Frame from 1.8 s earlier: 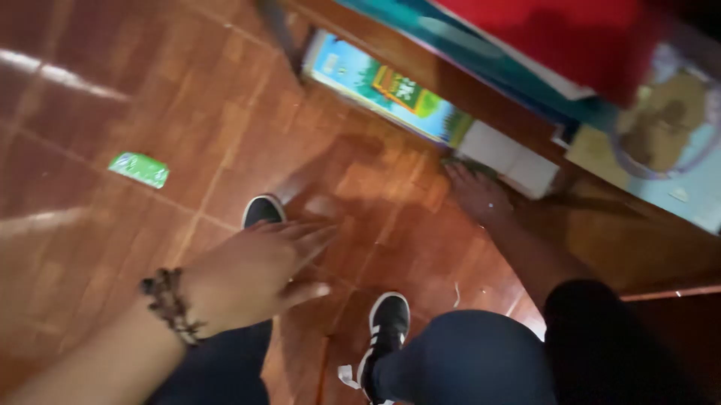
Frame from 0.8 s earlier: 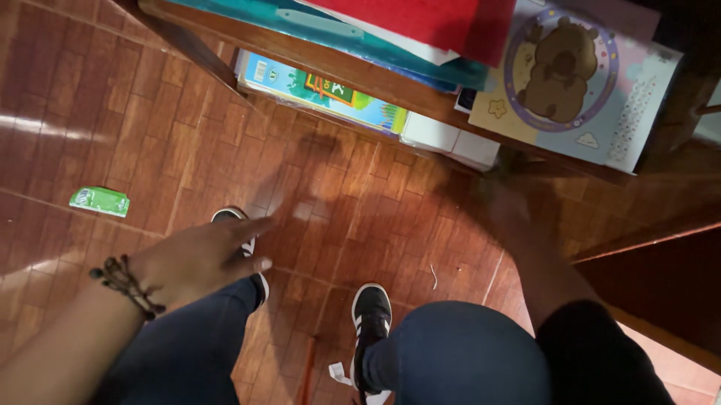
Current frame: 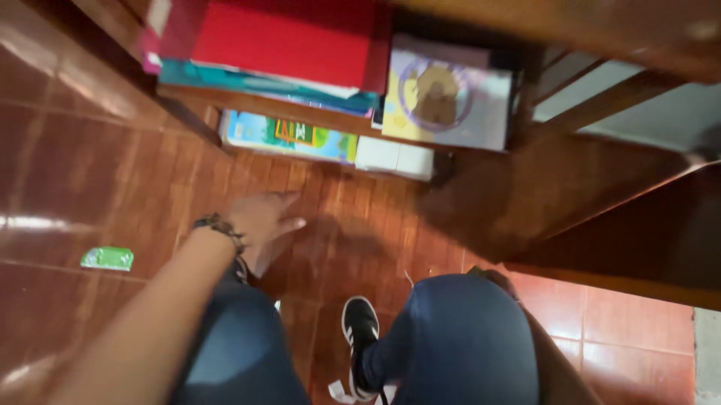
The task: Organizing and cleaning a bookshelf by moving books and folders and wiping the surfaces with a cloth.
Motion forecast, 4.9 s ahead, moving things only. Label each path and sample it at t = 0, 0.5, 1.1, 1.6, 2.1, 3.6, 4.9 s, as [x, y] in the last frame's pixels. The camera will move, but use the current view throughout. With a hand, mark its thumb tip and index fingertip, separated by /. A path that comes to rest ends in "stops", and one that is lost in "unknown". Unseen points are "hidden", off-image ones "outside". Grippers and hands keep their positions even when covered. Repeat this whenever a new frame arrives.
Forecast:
green cloth: [477, 272] [652, 105] [434, 186] [523, 128] [616, 110] hidden [530, 133]
pastel capybara picture sheet: [437, 96] [437, 96] [437, 96] [437, 96] [437, 96] [417, 100] [423, 86]
left hand: [302, 223]/[299, 193] [395, 235]/[386, 211] [444, 181]/[439, 158] [521, 144]/[506, 110] [603, 129]/[602, 102] [531, 140]/[534, 139] [517, 143]/[516, 134]
right hand: [481, 274]/[481, 269] [653, 112]/[700, 91] [461, 196]/[458, 176] [636, 132]/[603, 140] [598, 140]/[592, 136] [602, 135]/[581, 121] [587, 116]/[544, 108]

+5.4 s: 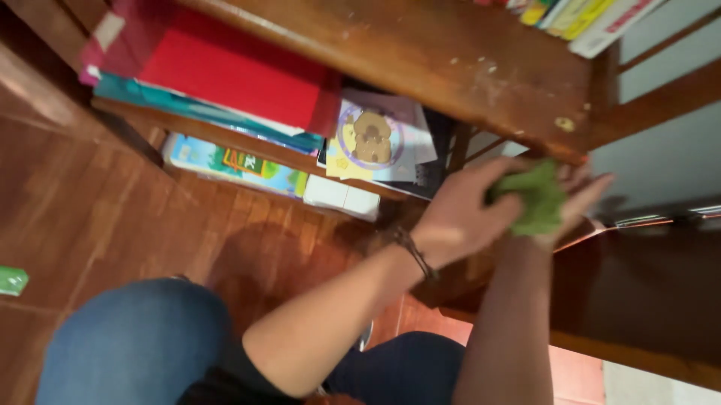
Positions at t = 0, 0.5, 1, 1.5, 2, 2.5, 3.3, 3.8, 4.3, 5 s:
green cloth: [534, 198] [617, 70] [544, 28] [620, 92] [451, 189] [463, 178] [460, 184] [506, 194] [372, 210] [310, 214]
left hand: [514, 200]/[528, 164] [616, 116]/[650, 85] [592, 78]/[600, 59] [580, 120]/[608, 93] [438, 205]/[446, 182] [451, 202]/[456, 182] [458, 204]/[457, 186] [482, 213]/[495, 178] [378, 227]/[370, 195] [309, 228]/[314, 176]
right hand: [613, 178]/[583, 146] [643, 172]/[629, 114] [599, 148]/[623, 116] [599, 152]/[621, 118] [572, 170]/[566, 141] [572, 168]/[544, 173] [565, 167]/[552, 143] [553, 178]/[521, 157] [408, 227]/[377, 196] [342, 200]/[331, 183]

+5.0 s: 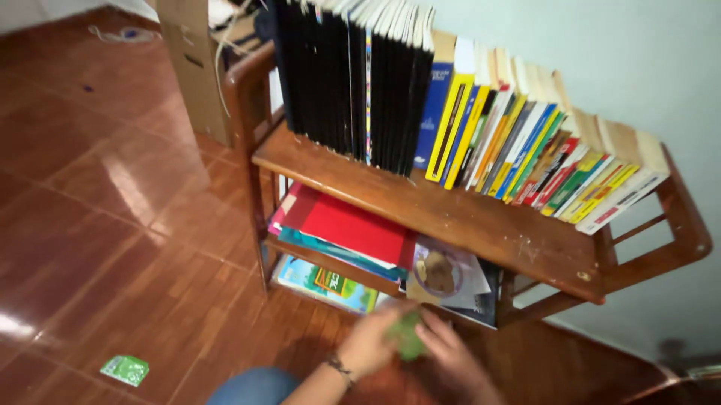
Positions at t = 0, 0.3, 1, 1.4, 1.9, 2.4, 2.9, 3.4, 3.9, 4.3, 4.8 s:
green cloth: [408, 334] [399, 223] hidden hidden hidden hidden hidden hidden [429, 198] [441, 217] [443, 225]
thick blue Bible: [434, 110] [434, 110] [434, 112] [437, 107] [433, 95] [433, 92] [440, 90] [528, 184] [551, 210] [544, 207] [580, 172]
yellow book with black spine label: [449, 121] [449, 121] [449, 121] [449, 121] hidden hidden hidden [417, 121] [443, 124] [445, 116] [423, 114]
row of colorful paperback books: [541, 146] [541, 146] [541, 146] [541, 146] [541, 146] [541, 146] [541, 146] [541, 146] [541, 146] [541, 146] [502, 110]
left hand: [413, 344]/[419, 306] [426, 216]/[408, 214] [427, 190]/[443, 145] [424, 191]/[444, 147] [427, 198]/[437, 164] [434, 199]/[436, 170] [427, 192]/[439, 162] [425, 196]/[429, 145] [430, 199]/[434, 148] [456, 198]/[438, 148] [457, 214]/[458, 143]
right hand: [428, 326]/[418, 311] [449, 135]/[460, 106] [438, 92]/[446, 65] [435, 101]/[448, 70] [415, 102]/[427, 71] [416, 109]/[431, 96] [446, 101]/[467, 93] [608, 168]/[635, 159] [539, 222]/[620, 208] [510, 244]/[534, 226] [517, 224]/[544, 204]

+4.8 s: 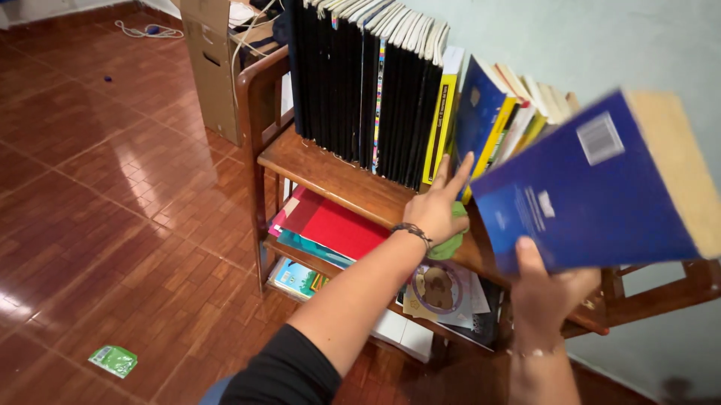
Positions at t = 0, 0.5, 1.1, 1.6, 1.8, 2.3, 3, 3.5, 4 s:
green cloth: [448, 234] [439, 249] [448, 248] [441, 236] [438, 231] [429, 218] hidden hidden hidden
thick blue Bible: [591, 191] [482, 93] [519, 85] [458, 94] [478, 101] [458, 128] [464, 120] stops
row of colorful paperback books: [516, 124] [558, 171] [564, 179] [558, 168] [560, 166] [562, 156] [561, 159] stops
left hand: [464, 224]/[470, 154] [465, 203]/[445, 152] [461, 213]/[468, 158] [462, 197]/[444, 169] [459, 201]/[451, 188] [443, 183]/[431, 151] [438, 166]/[437, 170] [468, 191]/[446, 163] [465, 183]/[446, 159]
right hand: [525, 239]/[553, 220] [443, 150]/[489, 127] [472, 143]/[530, 128] [435, 149]/[480, 115] [443, 144]/[485, 140] [439, 183]/[463, 165] [453, 197]/[478, 193] [466, 190]/[478, 194] [471, 200]/[476, 191]

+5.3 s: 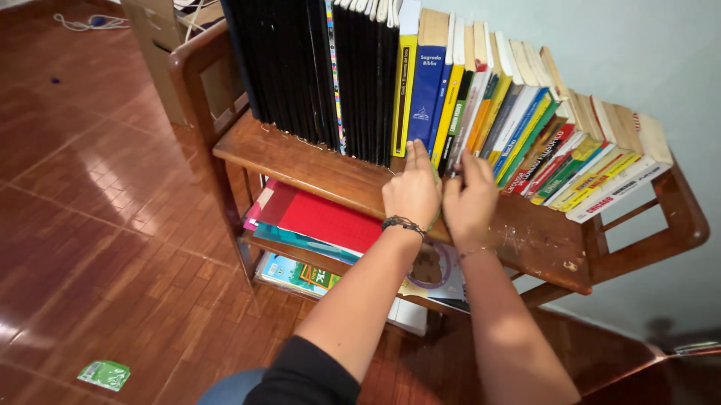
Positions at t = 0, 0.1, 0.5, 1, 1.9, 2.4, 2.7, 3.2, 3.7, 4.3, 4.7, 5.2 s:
green cloth: hidden hidden hidden [435, 181] [433, 195] [432, 200] [433, 199] [433, 194] [431, 196] [430, 197] stops
right hand: [459, 175]/[465, 148] [455, 177]/[461, 146] [454, 181]/[457, 145] [460, 180]/[475, 145] [463, 140]/[492, 84] [546, 119]/[561, 87] [520, 122]/[549, 81] [504, 159]/[561, 85] [465, 195]/[467, 176] [505, 197]/[507, 198] [502, 189]/[503, 192] [547, 140]/[559, 108]

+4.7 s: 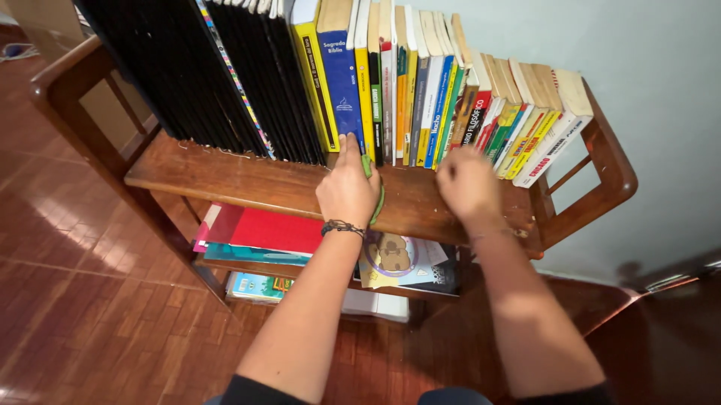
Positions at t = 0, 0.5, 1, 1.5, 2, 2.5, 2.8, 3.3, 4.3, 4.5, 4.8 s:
green cloth: [375, 187] [377, 191] [416, 199] hidden hidden hidden hidden [436, 304] [386, 225] hidden hidden
row of colorful paperback books: [462, 107] [459, 109] [455, 109] [453, 113] [461, 114] [452, 112] [454, 108] [455, 117] [454, 110] [447, 101] [446, 112]
left hand: [369, 163]/[348, 132] [373, 166]/[350, 135] [417, 187]/[422, 172] [440, 178]/[463, 145] [446, 185]/[480, 155] [445, 183]/[479, 148] [445, 189]/[473, 153] [447, 279]/[453, 265] [384, 181]/[405, 145] [382, 177]/[402, 136] [381, 159]/[396, 123]
right hand: [445, 165]/[447, 168] [477, 110]/[483, 75] [480, 63]/[474, 48] [470, 56]/[476, 63] [512, 55]/[514, 59] [573, 52]/[556, 60] [626, 203]/[680, 185] [515, 259]/[536, 227] [426, 26]/[419, 5] [418, 14]/[413, 6] [408, 22]/[412, 32]

